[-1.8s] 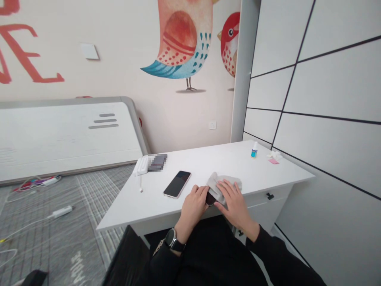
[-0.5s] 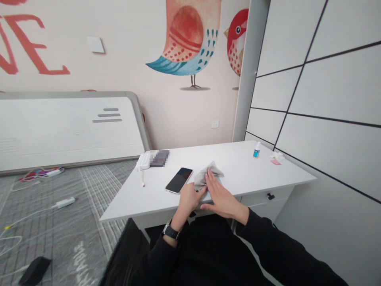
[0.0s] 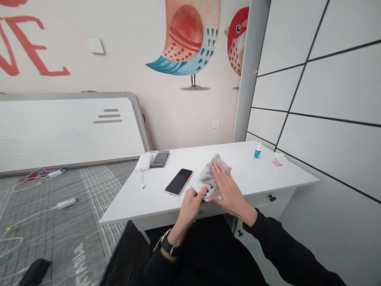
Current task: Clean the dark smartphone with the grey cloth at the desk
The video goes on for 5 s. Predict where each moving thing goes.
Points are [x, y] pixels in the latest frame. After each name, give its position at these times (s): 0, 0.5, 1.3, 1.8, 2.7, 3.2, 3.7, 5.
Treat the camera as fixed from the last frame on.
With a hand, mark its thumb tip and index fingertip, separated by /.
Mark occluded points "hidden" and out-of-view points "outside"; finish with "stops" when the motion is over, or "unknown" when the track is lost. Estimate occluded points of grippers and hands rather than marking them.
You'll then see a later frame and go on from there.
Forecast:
dark smartphone with white back: [204, 188] [204, 189] [205, 190] [204, 178] [206, 187] [207, 190] [206, 175] [205, 181]
grey cloth: [213, 172] [215, 171] [215, 182] [216, 204] [207, 167] [208, 168] [210, 186] [209, 170]
left hand: [207, 185]/[208, 193] [210, 191]/[211, 191] [199, 183]/[206, 187] [203, 172]/[208, 170] [203, 171]/[212, 168] [207, 171]/[214, 172] [203, 171]/[213, 171] [202, 171]/[213, 169]
right hand: [205, 202]/[211, 169] [207, 201]/[210, 172] [227, 181]/[215, 175] [216, 179]/[207, 182] [197, 191]/[202, 168] [198, 192]/[204, 170] [200, 222]/[204, 184] [196, 195]/[209, 171]

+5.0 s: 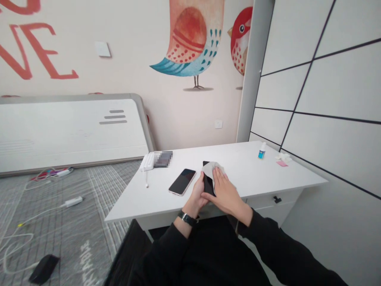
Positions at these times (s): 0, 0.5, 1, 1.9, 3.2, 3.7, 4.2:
dark smartphone with white back: [208, 181] [208, 173] [207, 169] [207, 182] [209, 181] [210, 173] [208, 169]
grey cloth: [213, 171] [212, 186] [212, 180] [213, 169] [217, 166] [216, 184] [214, 186]
right hand: [200, 196]/[213, 172] [196, 221]/[205, 184] [194, 214]/[201, 183] [201, 186]/[210, 167] [201, 188]/[211, 168] [200, 212]/[208, 183] [195, 219]/[202, 185]

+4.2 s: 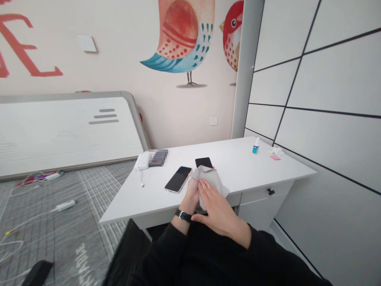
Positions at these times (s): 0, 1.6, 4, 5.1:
dark smartphone with white back: [204, 165] [206, 176] [201, 177] [186, 192]
grey cloth: [210, 182] [213, 174] [215, 200] [232, 163]
left hand: [203, 167]/[211, 166] [198, 168]/[202, 167] [179, 185]/[166, 172] [185, 184]/[173, 168]
right hand: [192, 215]/[198, 181] [211, 182]/[215, 165] [208, 181]/[209, 171] [231, 161]/[232, 154]

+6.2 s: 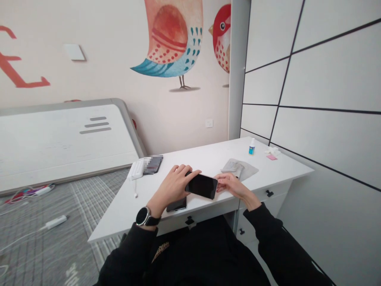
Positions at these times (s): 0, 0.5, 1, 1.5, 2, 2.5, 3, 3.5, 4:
black smartphone: [201, 186] [201, 187] [202, 187] [202, 186] [202, 177] [202, 174] [203, 174] [205, 176] [205, 176]
left hand: [188, 186]/[200, 173] [190, 188]/[202, 174] [193, 188]/[201, 175] [193, 187]/[201, 174] [193, 181]/[199, 165] [194, 179]/[196, 163] [194, 180]/[196, 163] [196, 182]/[198, 166] [206, 189]/[200, 169]

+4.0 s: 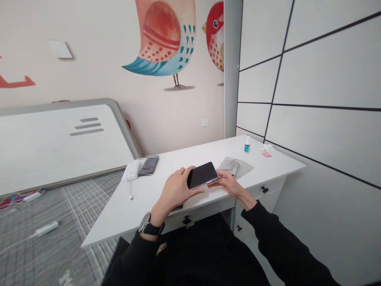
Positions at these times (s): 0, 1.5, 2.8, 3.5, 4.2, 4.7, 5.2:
black smartphone: [201, 176] [200, 178] [216, 186] [216, 190] [206, 194] [215, 184] [205, 194]
grey cloth: [235, 167] [235, 167] [227, 165] [236, 159] [217, 182] [205, 190] [209, 181]
clear phone case: [211, 184] [213, 184] [197, 166] stops
left hand: [202, 188]/[196, 168] [204, 187]/[201, 170] [219, 196]/[213, 178] [216, 201]/[205, 179] [211, 198]/[198, 182] [207, 198]/[198, 183] [208, 199]/[198, 184]
right hand: [214, 181]/[207, 177] [218, 181]/[210, 181] [225, 167]/[224, 163] [243, 158]/[242, 161] [212, 198]/[212, 179] [203, 210]/[199, 187] [207, 195]/[205, 181]

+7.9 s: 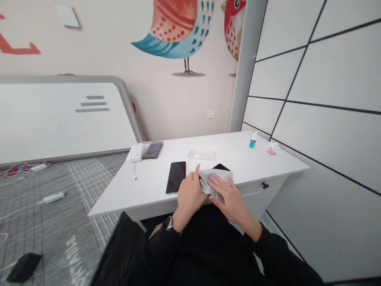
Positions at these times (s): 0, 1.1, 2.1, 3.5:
black smartphone: [219, 168] [217, 169] [202, 183] [203, 182]
grey cloth: [214, 181] [211, 181] [212, 174] [220, 179]
right hand: [210, 196]/[208, 180] [201, 204]/[200, 182] [202, 191]/[204, 173] [217, 190]/[215, 175]

